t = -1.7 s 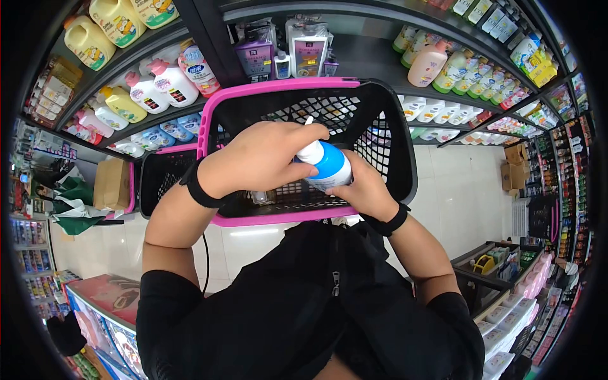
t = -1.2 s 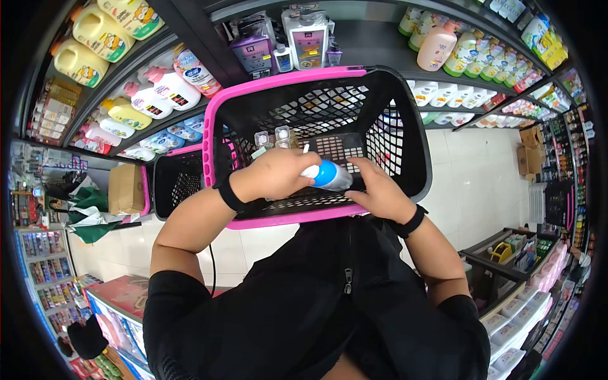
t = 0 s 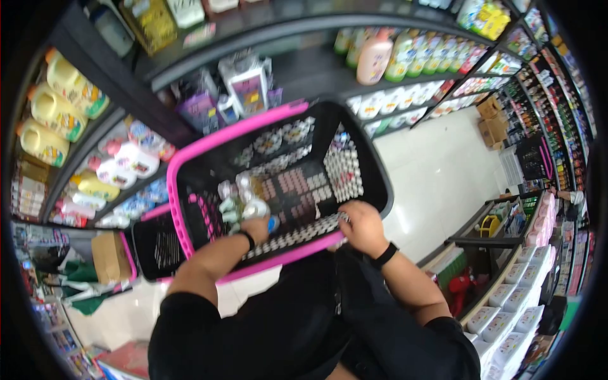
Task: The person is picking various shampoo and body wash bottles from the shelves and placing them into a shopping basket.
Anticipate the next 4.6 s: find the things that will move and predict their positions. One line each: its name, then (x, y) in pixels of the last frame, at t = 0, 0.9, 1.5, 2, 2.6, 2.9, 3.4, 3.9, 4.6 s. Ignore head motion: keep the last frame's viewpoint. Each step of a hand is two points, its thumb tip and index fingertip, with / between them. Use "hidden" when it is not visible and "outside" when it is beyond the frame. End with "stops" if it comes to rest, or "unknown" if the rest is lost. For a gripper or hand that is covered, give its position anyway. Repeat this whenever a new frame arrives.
blue and white pump bottle: hidden (487, 11) (481, 5) (490, 15) (446, 94) (417, 122) (341, 179) (309, 197) (276, 175)
left hand: (264, 229)/(266, 219) (306, 191)/(291, 173) (394, 198)/(382, 185) (413, 175)/(400, 163) (463, 106)/(442, 85) (430, 129)/(411, 106) (331, 190)/(313, 148) (279, 194)/(267, 173) (276, 175)/(267, 167)
right hand: (341, 221)/(342, 212) (457, 71)/(458, 64) (461, 13)/(482, 17) (474, 28)/(490, 26) (445, 130)/(457, 92) (443, 135)/(428, 116) (363, 209)/(349, 178) (333, 217)/(324, 185) (363, 217)/(361, 196)

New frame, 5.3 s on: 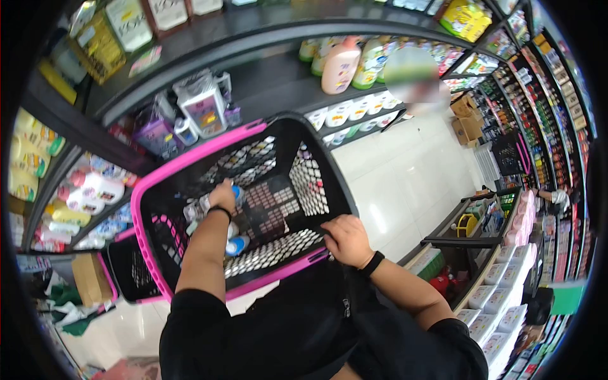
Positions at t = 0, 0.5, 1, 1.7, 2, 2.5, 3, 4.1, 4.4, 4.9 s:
yellow-green cartoon pump bottle: (460, 16) (460, 16) (460, 16) (460, 16) (460, 16) (460, 16) (457, 13) (481, 162) (481, 203) (441, 192)
left hand: (232, 193)/(227, 187) (265, 186)/(255, 178) (432, 187)/(430, 177) (471, 138)/(470, 134) (463, 68)/(461, 55) (461, 28)/(450, 10) (466, 27)/(452, 11) (477, 174)/(468, 170) (476, 208)/(466, 218) (381, 291)/(373, 302)
right hand: (328, 238)/(325, 227) (349, 237)/(346, 231) (408, 252)/(407, 250) (428, 220)/(427, 222) (454, 128)/(455, 126) (464, 35)/(470, 29) (462, 38)/(466, 24) (496, 145)/(492, 140) (500, 185)/(500, 180) (458, 186)/(452, 168)

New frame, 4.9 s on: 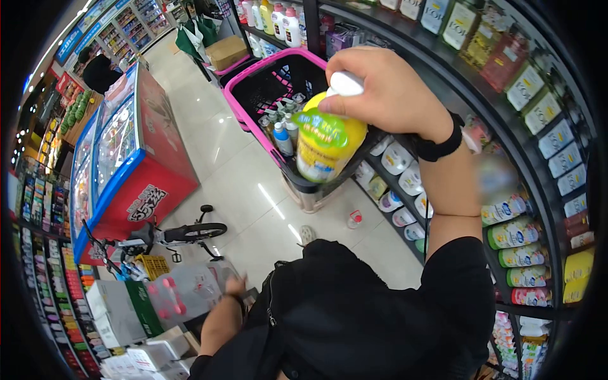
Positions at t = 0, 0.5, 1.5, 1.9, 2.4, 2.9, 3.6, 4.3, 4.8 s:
yellow-green cartoon pump bottle: (330, 138) (307, 126) (305, 135) stops
left hand: (250, 275)/(239, 270) (241, 263)/(235, 260) (208, 175)/(208, 179) (233, 146)/(244, 142) (335, 247)/(348, 242) (413, 295)/(422, 294) (531, 261)/(533, 263) (575, 277)/(582, 253) unknown
right hand: (326, 107)/(334, 81) (307, 117)/(307, 107) (305, 131)/(307, 125) (320, 105)/(330, 93) (292, 337)/(294, 338) (341, 321)/(343, 324) unknown

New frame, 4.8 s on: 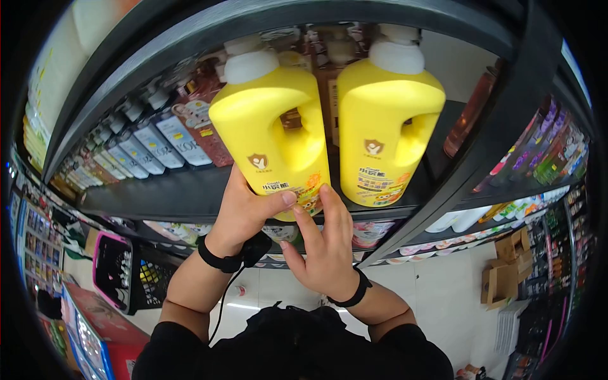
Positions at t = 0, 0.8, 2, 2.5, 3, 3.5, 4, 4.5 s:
yellow pump bottle with handle: (275, 138) (159, 314) (100, 323) (101, 297) (105, 284) (136, 287) (155, 289) (157, 287)
left hand: (293, 192)/(282, 148) (170, 345)/(165, 307) (112, 338)/(102, 326) (103, 312)/(97, 298) (104, 299)/(101, 284) (98, 283)/(96, 279) stops
right hand: (288, 242)/(298, 205) (175, 322)/(162, 280) (91, 318)/(88, 308) (98, 299)/(91, 286) (95, 290)/(94, 277) (128, 291)/(133, 288) (148, 291)/(149, 287) (150, 288)/(153, 282)

